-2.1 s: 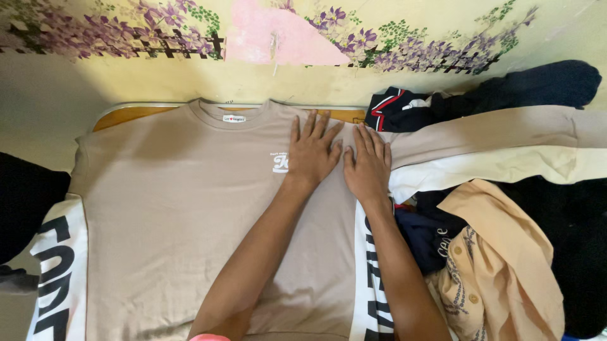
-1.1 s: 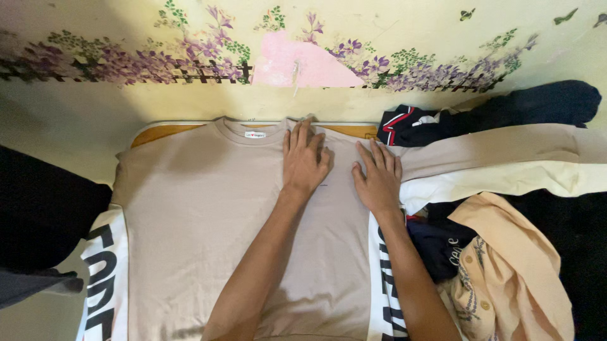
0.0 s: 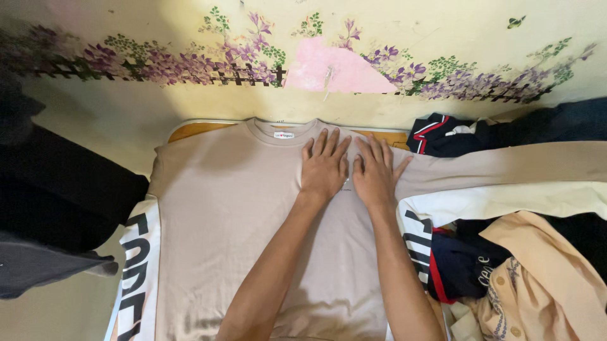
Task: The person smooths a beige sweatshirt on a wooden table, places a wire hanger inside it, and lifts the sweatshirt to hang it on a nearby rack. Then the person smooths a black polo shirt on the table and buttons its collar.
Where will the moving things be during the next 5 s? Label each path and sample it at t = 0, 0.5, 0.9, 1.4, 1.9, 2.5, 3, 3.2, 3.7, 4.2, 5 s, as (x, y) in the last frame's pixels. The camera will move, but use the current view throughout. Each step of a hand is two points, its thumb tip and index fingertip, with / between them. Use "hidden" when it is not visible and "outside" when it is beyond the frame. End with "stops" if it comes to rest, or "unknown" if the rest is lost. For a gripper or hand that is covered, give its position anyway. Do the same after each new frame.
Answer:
beige sweatshirt: (277, 225) (278, 226) (282, 225) (284, 227) (284, 236) (282, 242) (282, 245) (277, 248) (193, 340) stops
left hand: (344, 158)/(347, 138) (308, 175)/(316, 157) (266, 165)/(268, 147) (272, 166)/(271, 146) (258, 182)/(257, 163) (239, 189)/(236, 165) (238, 192)/(233, 168) (234, 197)/(228, 170) outside unknown
right hand: (358, 160)/(359, 141) (358, 159)/(360, 138) (356, 159)/(359, 138) (351, 158)/(360, 136) (332, 187)/(331, 166) (334, 192)/(333, 170) (333, 194)/(334, 171) (317, 186)/(319, 158) outside unknown

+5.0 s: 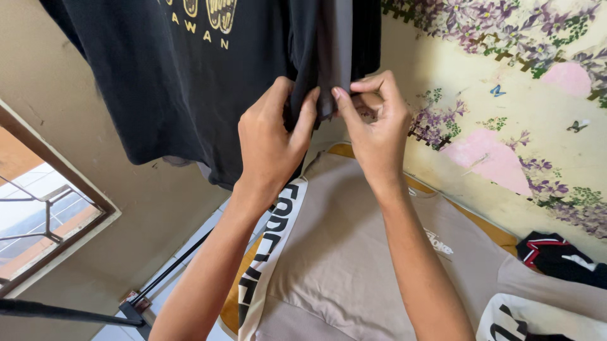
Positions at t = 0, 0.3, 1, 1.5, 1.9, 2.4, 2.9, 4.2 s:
beige sweatshirt: (379, 270) (379, 270) (390, 256) (412, 256) (435, 263) outside stops
left hand: (314, 91)/(294, 100) (373, 156)/(367, 157) (390, 195)/(392, 176) (405, 206)/(410, 187) (534, 314)/(545, 300) (519, 304)/(535, 294) outside outside
right hand: (339, 91)/(355, 92) (383, 146)/(391, 142) (440, 225)/(453, 210) (497, 280)/(521, 270) (548, 337)/outside outside outside outside

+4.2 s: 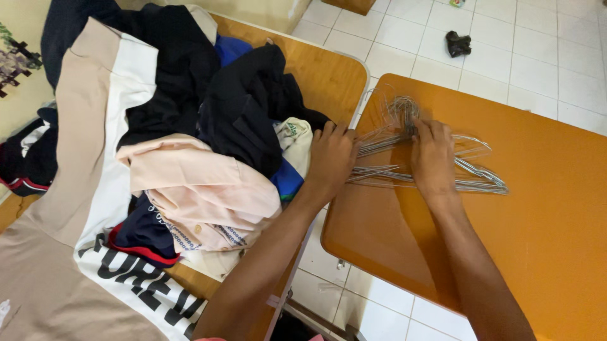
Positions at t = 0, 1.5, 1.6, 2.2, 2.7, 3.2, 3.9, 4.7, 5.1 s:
wire hanger: hidden (426, 131) (425, 133) (400, 143) (373, 140) (193, 174) outside outside outside
left hand: (359, 143)/(355, 140) (351, 164)/(336, 122) (347, 172)/(342, 123) (351, 163)/(334, 140) (315, 138)/(313, 138) (136, 190)/(134, 190) outside outside outside
right hand: (415, 137)/(415, 118) (446, 121)/(437, 109) (445, 120)/(438, 112) (414, 137)/(403, 126) (388, 134)/(374, 117) (255, 141)/(241, 133) (22, 306)/(7, 309) outside outside

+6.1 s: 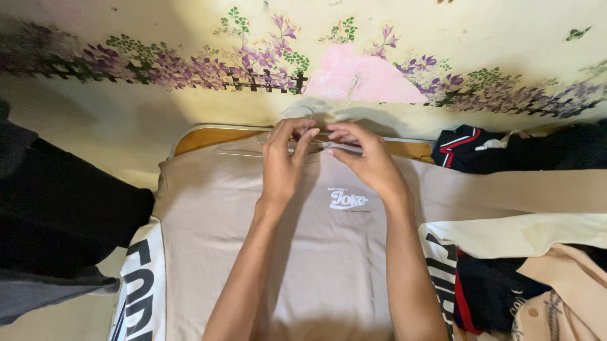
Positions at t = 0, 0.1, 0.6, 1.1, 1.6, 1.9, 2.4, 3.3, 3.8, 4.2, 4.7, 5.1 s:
wire hanger: (305, 142) (305, 142) (333, 135) (344, 141) (350, 141) (349, 143) (348, 143) (325, 144) (314, 141) (284, 135) (290, 132) (296, 130)
left hand: (315, 133)/(308, 123) (313, 132)/(308, 124) (301, 136)/(301, 130) (277, 143)/(240, 121) (255, 140)/(267, 132) (277, 160)/(275, 143) (253, 148)/(251, 143) (274, 144)/(270, 144) (299, 144)/(299, 139) (270, 129)/(268, 124) (279, 124)/(277, 119) (283, 123)/(283, 117)
right hand: (330, 152)/(330, 130) (332, 149)/(328, 138) (345, 139)/(342, 134) (341, 130)/(340, 124) (358, 124)/(352, 115) (358, 123)/(352, 117) (363, 122)/(356, 117) (322, 137)/(322, 114) (325, 144)/(321, 123) (344, 138)/(341, 128) (332, 133)/(330, 119) (325, 138)/(324, 119)

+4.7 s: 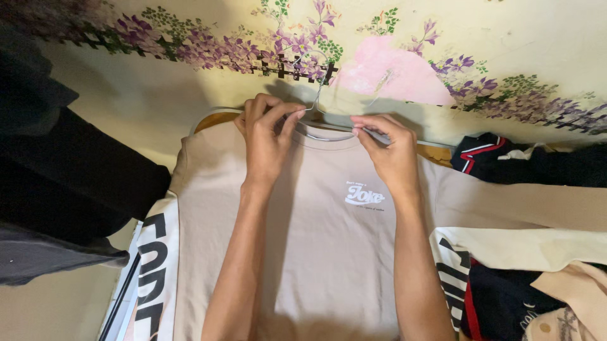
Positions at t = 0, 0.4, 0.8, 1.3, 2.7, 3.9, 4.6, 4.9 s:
beige sweatshirt: (308, 235) (309, 234) (311, 233) (310, 233) (308, 240) (306, 255) (302, 264) (301, 262)
wire hanger: (313, 125) (319, 124) (318, 122) (315, 120) (327, 125) (320, 138) stops
left hand: (303, 116)/(301, 110) (308, 115)/(308, 109) (308, 112)/(305, 107) (305, 110)/(303, 105) (292, 124)/(289, 120) (304, 175)/(303, 162) (289, 183)/(279, 166) (294, 183)/(279, 153)
right hand: (356, 130)/(356, 116) (349, 134)/(350, 115) (369, 130)/(371, 115) (375, 131)/(380, 115) (362, 131)/(366, 126) (320, 168)/(325, 166) (321, 183)/(332, 176) (316, 191)/(340, 166)

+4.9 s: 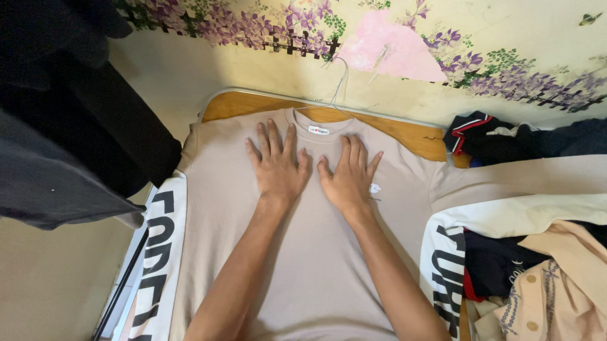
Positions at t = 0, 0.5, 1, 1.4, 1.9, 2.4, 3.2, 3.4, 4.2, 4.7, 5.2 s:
beige sweatshirt: (308, 227) (302, 228) (296, 226) (295, 225) (294, 224) (296, 225) (303, 225) stops
left hand: (302, 152)/(289, 125) (262, 155)/(253, 130) (258, 153)/(254, 125) (258, 154)/(255, 129) (237, 152)/(230, 130) (237, 149)/(228, 126) (390, 172)/(395, 147) (390, 170)/(393, 144) (448, 183)/(452, 156) (479, 167)/(478, 158) (458, 174)/(465, 156)
right hand: (322, 161)/(345, 138) (321, 163)/(341, 134) (261, 156)/(258, 127) (263, 158)/(255, 133) (264, 160)/(258, 136) (340, 175)/(341, 146) (410, 179)/(419, 159) (424, 177)/(438, 158) (495, 209)/(508, 198) outside outside

